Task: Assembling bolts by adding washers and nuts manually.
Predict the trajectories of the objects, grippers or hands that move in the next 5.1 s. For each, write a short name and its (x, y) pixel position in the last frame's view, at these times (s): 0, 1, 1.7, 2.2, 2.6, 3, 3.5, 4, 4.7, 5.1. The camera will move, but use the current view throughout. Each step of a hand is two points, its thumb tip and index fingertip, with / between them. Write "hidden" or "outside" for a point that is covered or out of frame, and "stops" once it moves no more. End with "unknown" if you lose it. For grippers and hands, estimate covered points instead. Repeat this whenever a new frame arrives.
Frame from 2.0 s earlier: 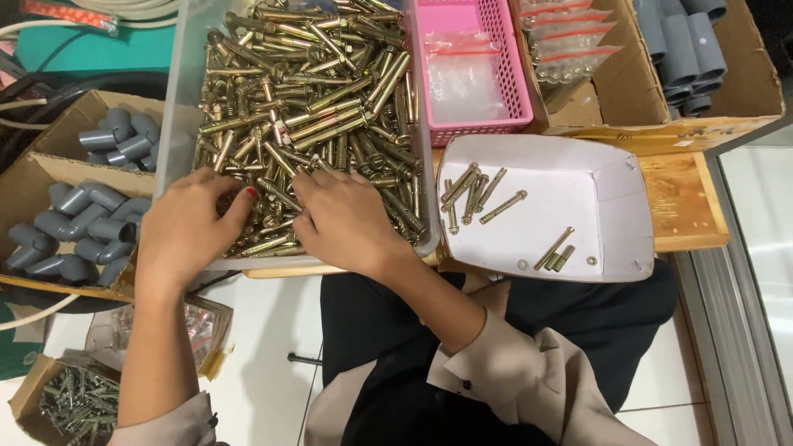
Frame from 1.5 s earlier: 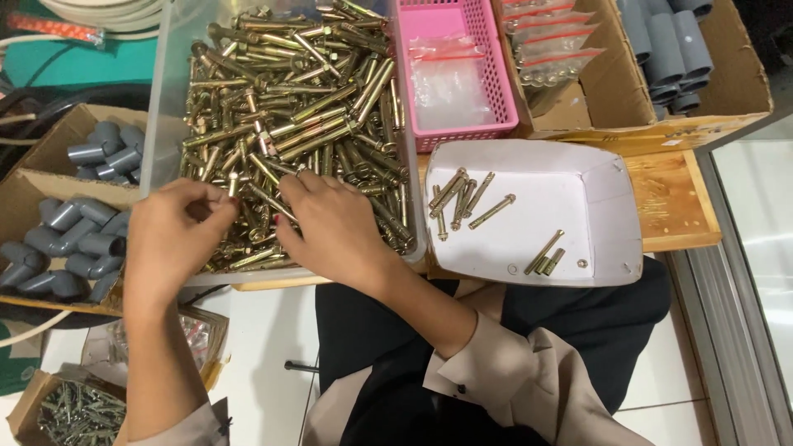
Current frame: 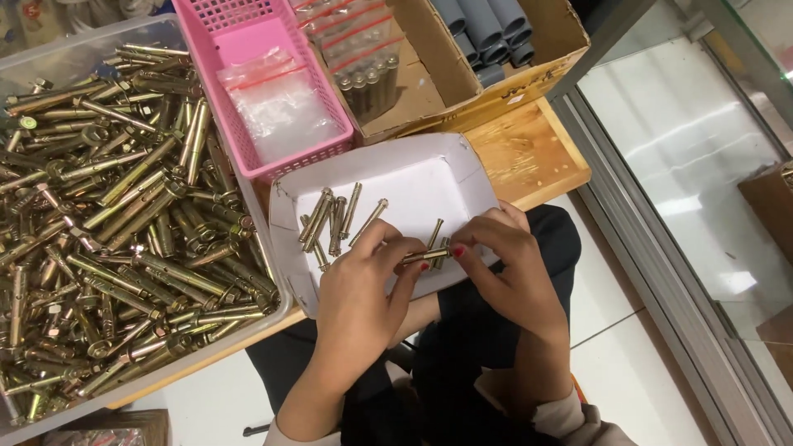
right hand: (456, 253)/(451, 252) (454, 269)/(440, 252) (459, 283)/(446, 240) (460, 282)/(445, 255) (458, 287)/(444, 236) (452, 288)/(445, 230) (459, 289)/(445, 261) (454, 276)/(445, 263) (463, 287)/(448, 258) (464, 290)/(443, 262)

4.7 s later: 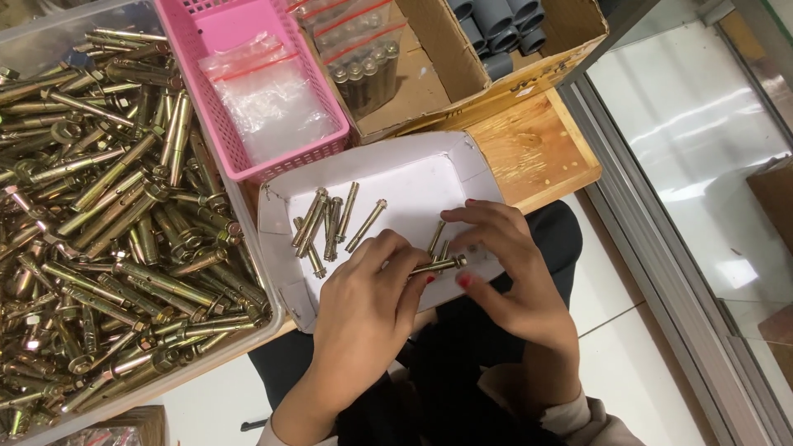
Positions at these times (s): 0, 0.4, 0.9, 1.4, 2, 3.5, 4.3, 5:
brass-colored sleeve anchor bolt: (439, 265) (437, 265) (435, 266) (436, 267) (444, 263) (442, 248) (437, 268) (443, 257)
left hand: (421, 281)/(423, 266) (419, 281)/(423, 266) (418, 279)/(420, 264) (422, 279)/(422, 267) (425, 279)/(425, 265) (409, 274)/(407, 237) (427, 285)/(418, 243) (401, 267)/(407, 245)
right hand: (467, 294)/(451, 263) (468, 298)/(446, 267) (467, 293)/(445, 262) (457, 294)/(448, 268) (472, 280)/(457, 263) (470, 255)/(463, 247) (460, 286)/(447, 273) (479, 269)/(470, 263)

